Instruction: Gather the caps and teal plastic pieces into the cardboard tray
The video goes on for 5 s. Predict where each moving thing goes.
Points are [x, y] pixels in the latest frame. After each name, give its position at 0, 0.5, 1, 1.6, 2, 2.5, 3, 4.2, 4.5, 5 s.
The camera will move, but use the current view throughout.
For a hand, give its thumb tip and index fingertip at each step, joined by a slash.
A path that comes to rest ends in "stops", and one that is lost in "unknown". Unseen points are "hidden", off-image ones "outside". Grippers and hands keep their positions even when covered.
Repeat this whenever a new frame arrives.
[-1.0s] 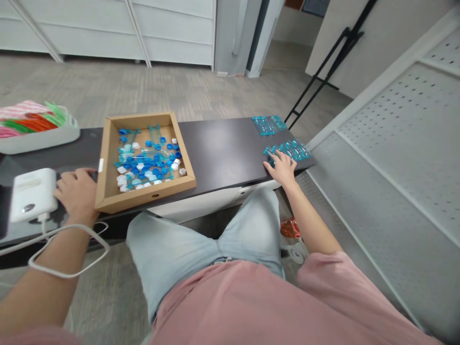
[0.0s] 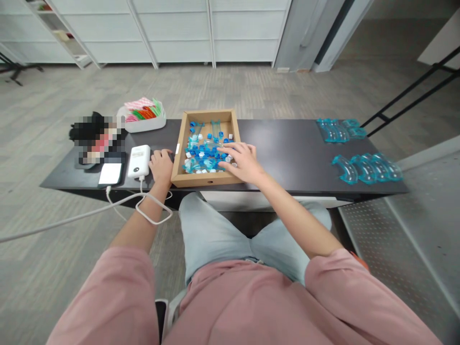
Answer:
teal curved plastic piece: [345, 170] [341, 169] [275, 150] hidden hidden hidden hidden hidden hidden hidden
teal curved plastic piece: [363, 170] [363, 170] [363, 170] [363, 170] [342, 166] [246, 130] hidden hidden hidden hidden
teal curved plastic piece: [377, 169] [377, 169] [377, 169] [377, 169] [377, 169] [377, 169] [377, 169] [226, 123] [206, 124] hidden
teal curved plastic piece: [391, 169] [391, 169] [391, 169] [391, 169] [391, 169] [391, 169] [391, 169] [239, 125] [243, 128] [246, 135]
right hand: [219, 162]/[215, 150] [336, 175]/[341, 167] [274, 161]/[271, 152] [312, 160]/[316, 150] [336, 172]/[338, 163] [250, 136]/[246, 134] [277, 143]/[277, 137] [240, 129]/[236, 129] [209, 122]/[210, 122] [235, 117]/[233, 109]

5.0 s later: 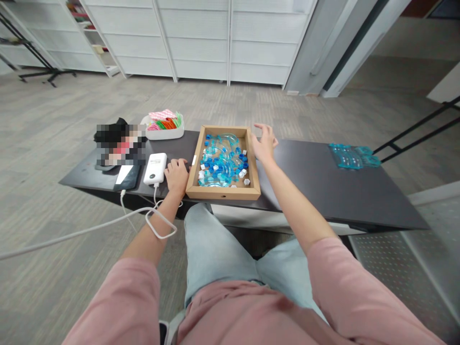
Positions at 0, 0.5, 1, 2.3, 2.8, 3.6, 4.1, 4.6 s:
teal curved plastic piece: [259, 152] [260, 159] [272, 147] hidden hidden hidden hidden hidden
teal straight plastic piece: [340, 156] [340, 156] [340, 156] [341, 152] [297, 158] [252, 131] hidden hidden
teal straight plastic piece: [353, 157] [353, 157] [353, 157] [356, 152] [290, 162] [291, 167] [275, 157] [267, 149]
right hand: [250, 134]/[250, 127] [264, 156]/[262, 148] [276, 155]/[274, 153] [332, 163]/[338, 161] [300, 173]/[301, 175] [253, 141]/[257, 144] [277, 161]/[280, 152] [274, 160]/[269, 150]

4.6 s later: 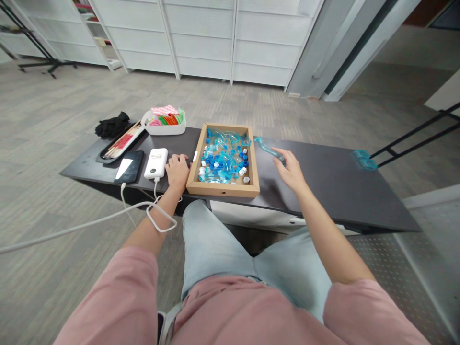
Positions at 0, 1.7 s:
small teal plastic piece: [365, 160] [356, 157]
right hand: [274, 160]/[269, 150] [350, 159]/[355, 160]

